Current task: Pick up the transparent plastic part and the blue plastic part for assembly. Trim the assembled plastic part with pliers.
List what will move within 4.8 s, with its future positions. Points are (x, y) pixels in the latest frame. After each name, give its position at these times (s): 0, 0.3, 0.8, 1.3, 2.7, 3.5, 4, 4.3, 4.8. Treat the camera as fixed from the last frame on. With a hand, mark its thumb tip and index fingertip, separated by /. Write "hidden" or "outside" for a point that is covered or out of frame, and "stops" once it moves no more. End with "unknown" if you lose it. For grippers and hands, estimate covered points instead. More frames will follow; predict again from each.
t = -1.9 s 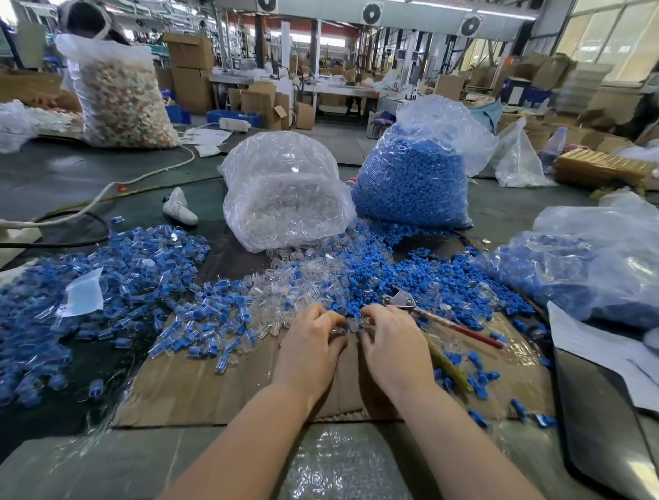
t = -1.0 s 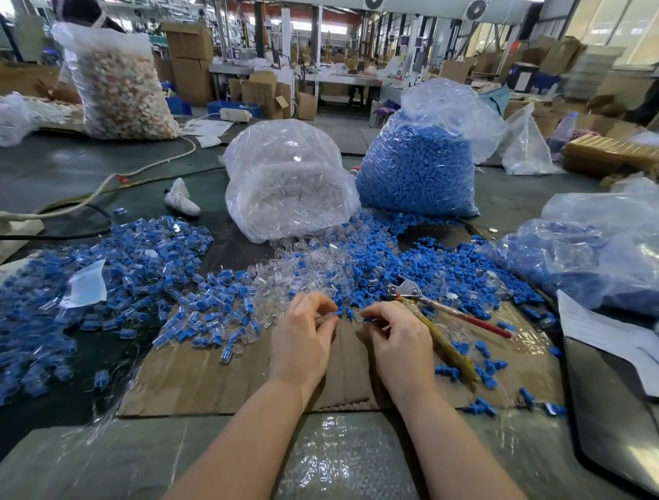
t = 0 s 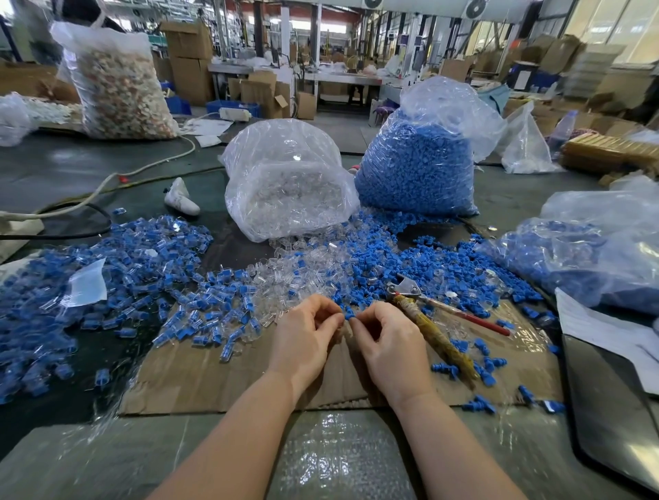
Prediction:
pliers with yellow and red handles: (438, 324) (438, 324) (438, 324) (438, 324) (369, 317) (372, 316) (372, 317) (409, 299) (419, 309)
transparent plastic part: (341, 316) (340, 315) (341, 315) (340, 316) (324, 286) (325, 288) (323, 287) hidden hidden
small blue plastic part: (350, 315) (346, 318) (347, 319) hidden (327, 287) (328, 288) (326, 287) hidden hidden
left hand: (340, 316)/(345, 315) (338, 313)/(343, 313) (338, 315)/(345, 315) (343, 317)/(344, 315) (317, 283)/(316, 283) (317, 287)/(318, 286) (317, 286)/(318, 285) (264, 270)/(268, 269) (282, 284)/(285, 275)
right hand: (350, 317)/(355, 323) (345, 322)/(351, 319) (343, 324)/(341, 311) (374, 310)/(380, 288) (374, 347)/(362, 336) (377, 346)/(358, 335) (374, 349)/(365, 341) (402, 318)/(411, 295) (406, 315)/(436, 283)

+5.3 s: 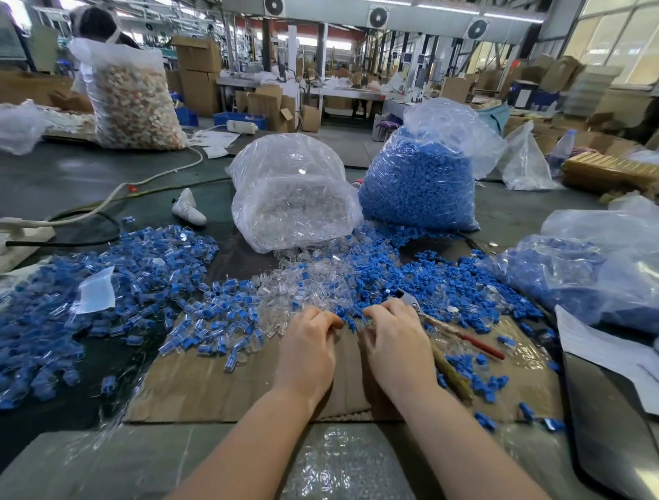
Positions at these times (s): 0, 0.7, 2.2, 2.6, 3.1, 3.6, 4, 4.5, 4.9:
pliers with yellow and red handles: (441, 343) (441, 343) (441, 343) (441, 343) (441, 343) (441, 343) (441, 343) (416, 328) (390, 312)
transparent plastic part: hidden (341, 326) (335, 323) (340, 327) (341, 328) (341, 327) (341, 328) (338, 323) (333, 314)
left hand: (334, 323)/(342, 312) (346, 327)/(348, 310) (333, 320)/(339, 318) (339, 326)/(344, 323) (339, 325)/(347, 324) (343, 326)/(347, 326) (343, 328)/(345, 326) (340, 325)/(341, 320) (333, 317)/(333, 311)
right hand: (364, 318)/(362, 307) (357, 324)/(354, 315) (352, 328)/(350, 319) (350, 330)/(349, 328) (341, 334)/(346, 326) (343, 337)/(342, 325) (375, 317)/(388, 295) (415, 330)/(445, 328) (386, 309)/(398, 340)

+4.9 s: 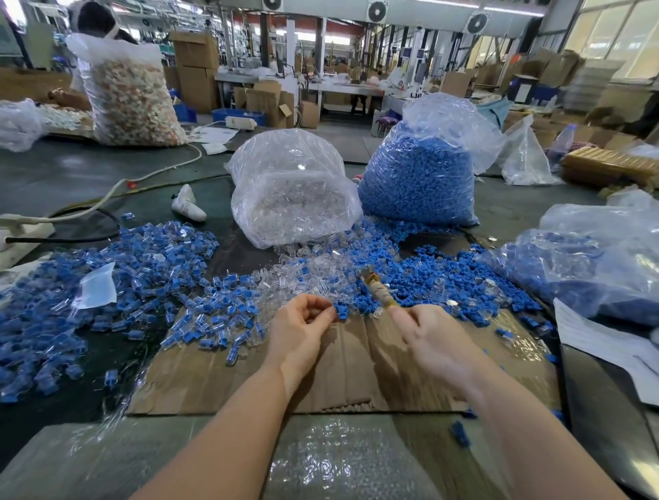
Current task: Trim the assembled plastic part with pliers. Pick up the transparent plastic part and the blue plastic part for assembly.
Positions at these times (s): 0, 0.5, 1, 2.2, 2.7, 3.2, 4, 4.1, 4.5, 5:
pliers with yellow and red handles: (389, 300) (373, 331) (371, 329) (367, 331) (415, 306) (420, 309) (441, 323) stops
left hand: (333, 310)/(333, 304) (329, 303)/(329, 300) (325, 299)/(326, 298) (320, 302)/(322, 301) (325, 310)/(328, 306) (326, 310)/(327, 296) (289, 308)/(287, 287) (301, 310)/(305, 298) (319, 312)/(318, 294) (332, 319)/(337, 286)
right hand: (386, 302)/(398, 333) (378, 363)/(373, 356) (376, 356)/(370, 347) (369, 371)/(357, 352) (424, 323)/(424, 291) (408, 317)/(433, 296) (365, 307)/(358, 298) (368, 305)/(360, 300) (371, 304)/(365, 300) (384, 304)/(373, 287)

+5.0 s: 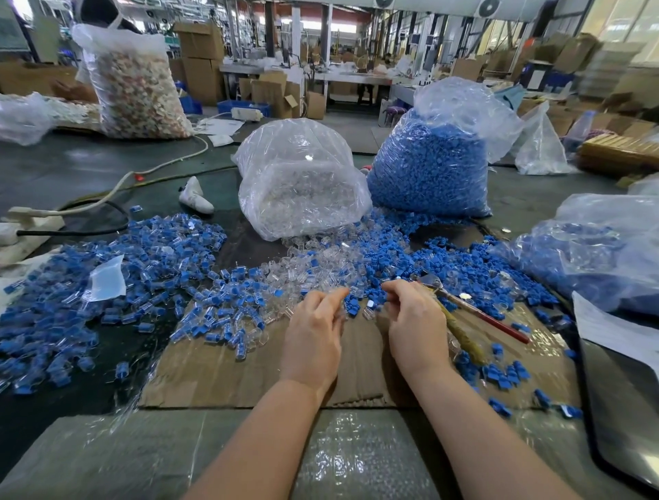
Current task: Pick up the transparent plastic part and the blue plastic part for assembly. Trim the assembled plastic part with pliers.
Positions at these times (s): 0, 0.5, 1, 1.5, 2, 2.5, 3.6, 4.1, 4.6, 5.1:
pliers with yellow and red handles: (458, 318) (458, 318) (458, 318) (458, 318) (458, 318) (458, 318) (439, 307) (389, 307) (383, 321) (383, 317)
transparent plastic part: hidden (344, 312) (346, 313) (351, 319) (346, 314) (347, 317) (345, 315) (340, 300) (337, 289) (339, 288)
small blue plastic part: hidden (370, 306) (352, 315) (356, 320) (353, 313) (352, 319) hidden hidden (341, 289) (342, 288)
left hand: (343, 313)/(348, 279) (346, 314)/(348, 293) (342, 312)/(350, 309) (350, 322)/(359, 315) (342, 316)/(350, 307) (344, 317)/(354, 311) (346, 318)/(350, 311) (338, 305)/(340, 299) (332, 295)/(334, 288) (331, 289)/(332, 281)
right hand: (396, 297)/(385, 280) (375, 312)/(369, 298) (357, 318)/(354, 314) (356, 323)/(357, 322) (358, 322)/(354, 309) (350, 325)/(347, 309) (434, 318)/(466, 308) (386, 319)/(398, 331) (386, 351)/(383, 350) (395, 350)/(379, 344)

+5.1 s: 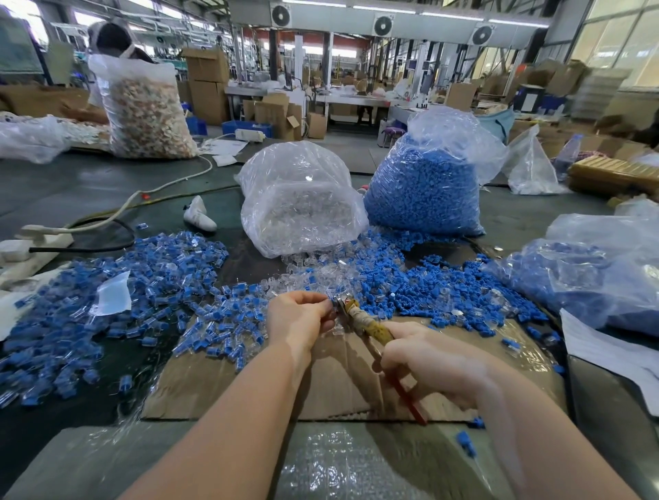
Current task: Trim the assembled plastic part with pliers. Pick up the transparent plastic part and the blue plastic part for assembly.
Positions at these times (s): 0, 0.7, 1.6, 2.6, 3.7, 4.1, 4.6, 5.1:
pliers with yellow and red handles: (375, 332) (375, 339) (436, 322) (451, 331) stops
small blue plastic part: hidden hidden hidden hidden (352, 321) (345, 328) stops
left hand: (327, 304)/(328, 298) (329, 312)/(330, 306) (277, 302)/(285, 287) (344, 330)/(347, 321) (338, 328)/(343, 325) stops
right hand: (386, 364)/(372, 359) (382, 371)/(374, 369) (421, 327)/(452, 312) (350, 323)/(345, 323) (355, 325)/(352, 320) (349, 332)/(349, 331) (340, 336)/(343, 323) (336, 336)/(341, 329)

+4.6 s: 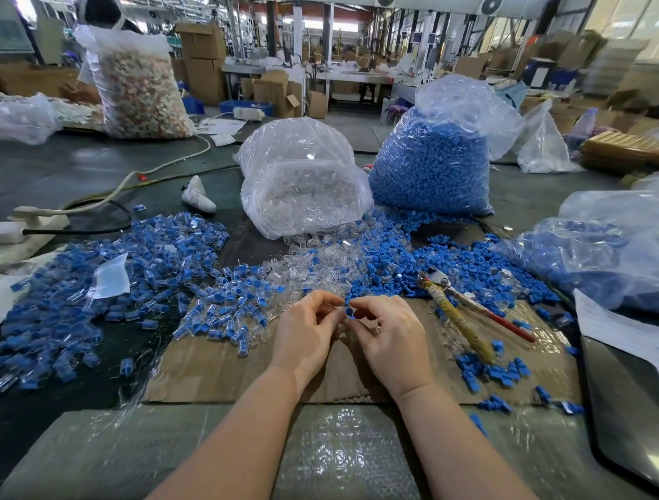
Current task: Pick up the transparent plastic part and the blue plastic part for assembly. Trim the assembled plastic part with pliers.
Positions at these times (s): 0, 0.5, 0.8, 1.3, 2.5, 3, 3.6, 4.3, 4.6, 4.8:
pliers with yellow and red handles: (462, 312) (462, 312) (462, 312) (462, 312) (420, 284) (376, 310) (375, 314) (388, 306) (432, 301) (438, 305)
transparent plastic part: (342, 310) (344, 312) (345, 312) (345, 309) (343, 304) (336, 282) (337, 284) (312, 283) hidden hidden
small blue plastic part: (349, 311) (350, 314) (350, 315) hidden (346, 306) (339, 282) (340, 285) (314, 285) hidden hidden
left hand: (342, 310)/(348, 303) (344, 312)/(350, 306) (344, 312)/(351, 307) (345, 311)/(349, 307) (338, 306)/(343, 301) (328, 284)/(330, 280) (327, 285)/(331, 282) (305, 280)/(308, 278) (248, 277)/(254, 267) (251, 283)/(257, 266)
right hand: (346, 319)/(350, 305) (342, 319)/(347, 311) (335, 322)/(348, 311) (352, 308)/(361, 291) (424, 303)/(432, 294) (376, 330)/(379, 331) (377, 337)/(376, 337) (384, 332)/(387, 296) (420, 310)/(445, 295) (420, 310)/(455, 292)

